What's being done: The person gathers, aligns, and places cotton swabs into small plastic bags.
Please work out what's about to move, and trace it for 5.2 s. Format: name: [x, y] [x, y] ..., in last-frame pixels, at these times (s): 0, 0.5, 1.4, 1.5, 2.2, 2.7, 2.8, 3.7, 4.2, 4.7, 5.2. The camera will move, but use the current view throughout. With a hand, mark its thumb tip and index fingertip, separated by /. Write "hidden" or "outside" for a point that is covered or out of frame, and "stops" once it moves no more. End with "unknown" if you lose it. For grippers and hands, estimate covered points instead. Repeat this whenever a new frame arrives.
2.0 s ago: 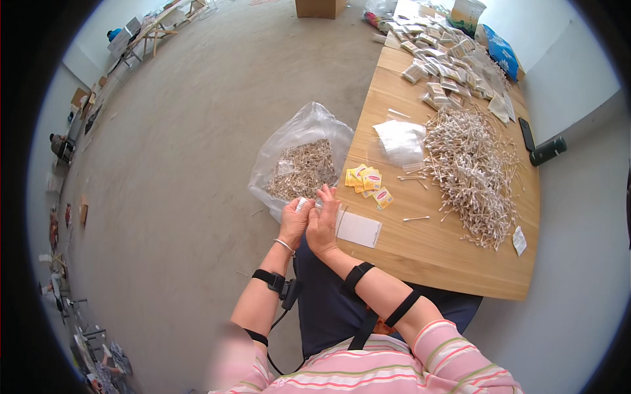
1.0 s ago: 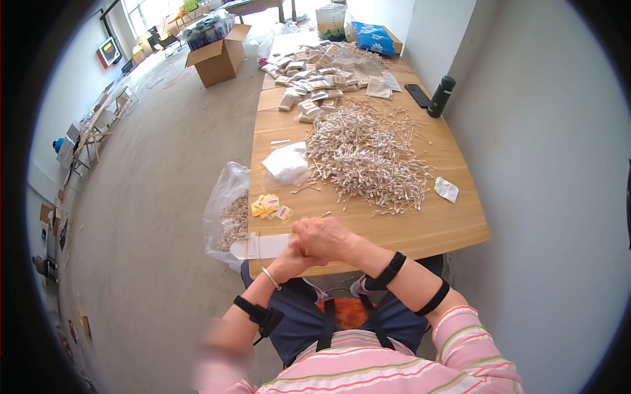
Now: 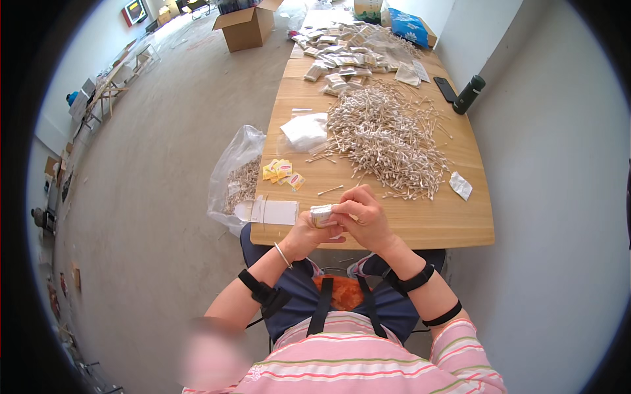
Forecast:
right hand: [336, 217]/[336, 210] [338, 214]/[342, 207] [340, 210]/[339, 207] [340, 210]/[340, 207] [339, 208]/[339, 203] [340, 208]/[341, 204] [342, 211]/[343, 207] [339, 212]/[340, 206] [343, 216]/[346, 210] [343, 227]/[349, 220] [337, 224]/[341, 216]

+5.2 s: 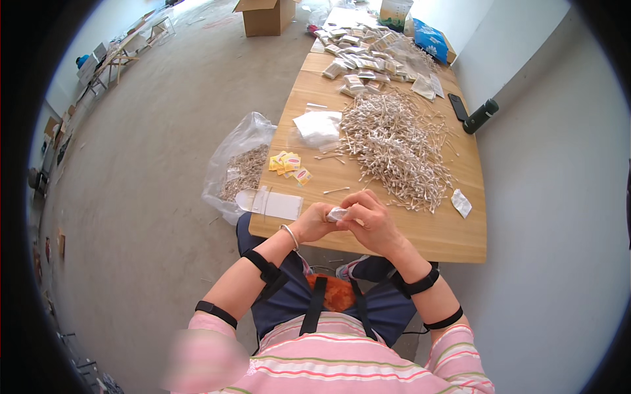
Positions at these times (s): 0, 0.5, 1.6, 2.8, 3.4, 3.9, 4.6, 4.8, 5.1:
left hand: [346, 228]/[345, 223] [344, 215]/[345, 206] [335, 224]/[334, 214] [335, 221]/[336, 216] [338, 217]/[334, 218] [328, 225]/[335, 221] [333, 226]/[338, 222] stops

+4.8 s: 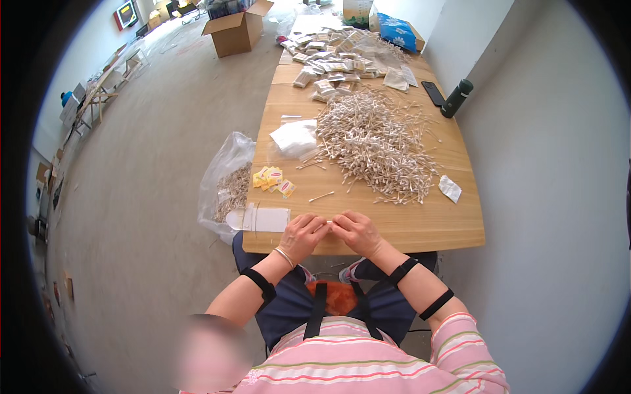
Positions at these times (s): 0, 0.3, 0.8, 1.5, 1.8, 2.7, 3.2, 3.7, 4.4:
empty clear plastic bag: hidden hidden hidden hidden hidden hidden [304, 156] [290, 185] [301, 194]
empty clear plastic bag: hidden hidden hidden hidden hidden hidden hidden [304, 198] [302, 171]
left hand: [323, 231]/[328, 226] [323, 228]/[327, 224] [319, 222]/[317, 219] [319, 220]/[316, 217] [317, 220]/[316, 220] [303, 220]/[304, 217] [303, 216]/[304, 213] [279, 180]/[274, 176] [313, 192]/[305, 184]
right hand: [338, 231]/[337, 227] [338, 229]/[338, 226] [331, 222]/[330, 220] [335, 220]/[333, 220] [331, 221]/[330, 220] [304, 153]/[302, 138] [308, 146]/[307, 145] [305, 185]/[307, 188] [316, 185]/[323, 188]

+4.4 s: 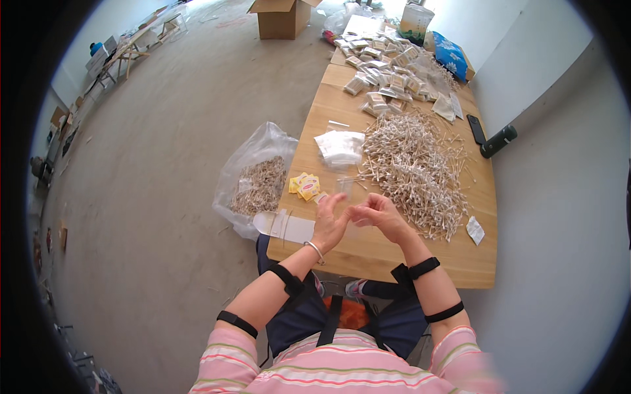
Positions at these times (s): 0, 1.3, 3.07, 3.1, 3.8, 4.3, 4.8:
empty clear plastic bag: [340, 210] [271, 185] [252, 200] [254, 201] [248, 212] [250, 213] [259, 220]
left hand: [351, 210]/[344, 199] [270, 193]/[272, 193] [252, 203]/[245, 204] [257, 204]/[252, 207] [247, 213]/[251, 214] [245, 213]/[249, 214] [269, 222]/[265, 219]
right hand: [359, 206]/[364, 209] [347, 178]/[357, 177] [266, 209]/[270, 208] [267, 209]/[270, 208] [264, 207]/[265, 207] [265, 209]/[267, 210] [274, 211]/[275, 209]

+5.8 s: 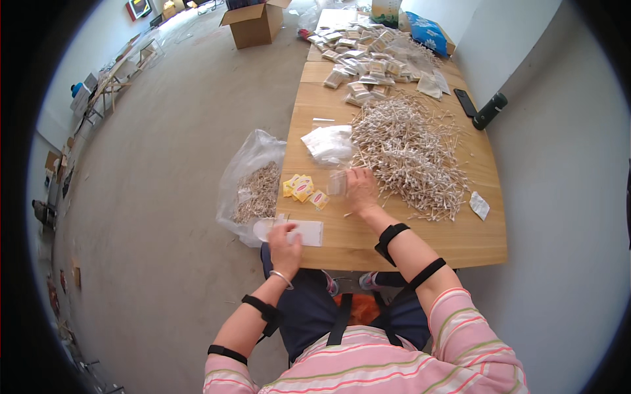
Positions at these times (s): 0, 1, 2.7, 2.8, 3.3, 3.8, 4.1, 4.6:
empty clear plastic bag: [338, 183] [346, 195] hidden hidden hidden hidden hidden hidden
small bunch of cotton swabs: hidden [359, 206] [376, 226] [377, 226] [381, 225] [377, 224] [382, 225] [382, 217]
left hand: [294, 238]/[285, 228] [345, 205]/[341, 201] [367, 231]/[369, 228] [368, 234]/[370, 231] [368, 233]/[371, 231] [364, 228]/[366, 211] [370, 225]/[367, 205] [362, 218]/[362, 214]
right hand: [347, 183]/[344, 176] [371, 210]/[372, 209] [381, 221]/[387, 210] [374, 221]/[376, 210] [395, 210]/[394, 199] [387, 213]/[385, 206] [399, 222]/[404, 210] [399, 224]/[401, 221]

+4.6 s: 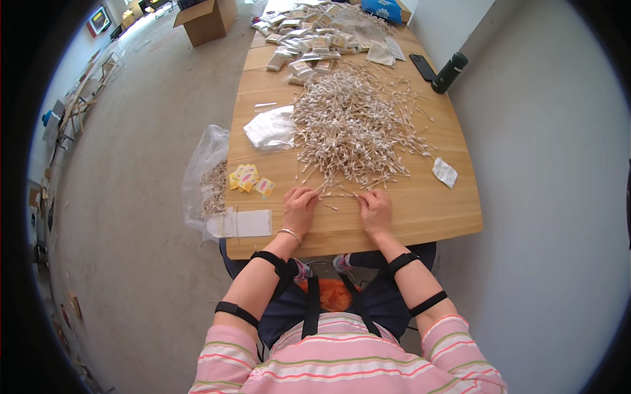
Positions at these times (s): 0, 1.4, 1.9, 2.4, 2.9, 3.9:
small bunch of cotton swabs: [337, 195] [310, 211] [310, 213] [313, 215] [308, 219] [315, 215]
left hand: [316, 199]/[315, 195] [308, 214]/[301, 191] [300, 210]/[296, 191] [300, 233]/[293, 203] [311, 229]/[296, 199] [307, 225]/[298, 202]
right hand: [358, 200]/[360, 197] [324, 214]/[322, 193] [313, 230]/[317, 195] [334, 237]/[337, 205] [313, 209]/[318, 206] [335, 191]/[334, 190]

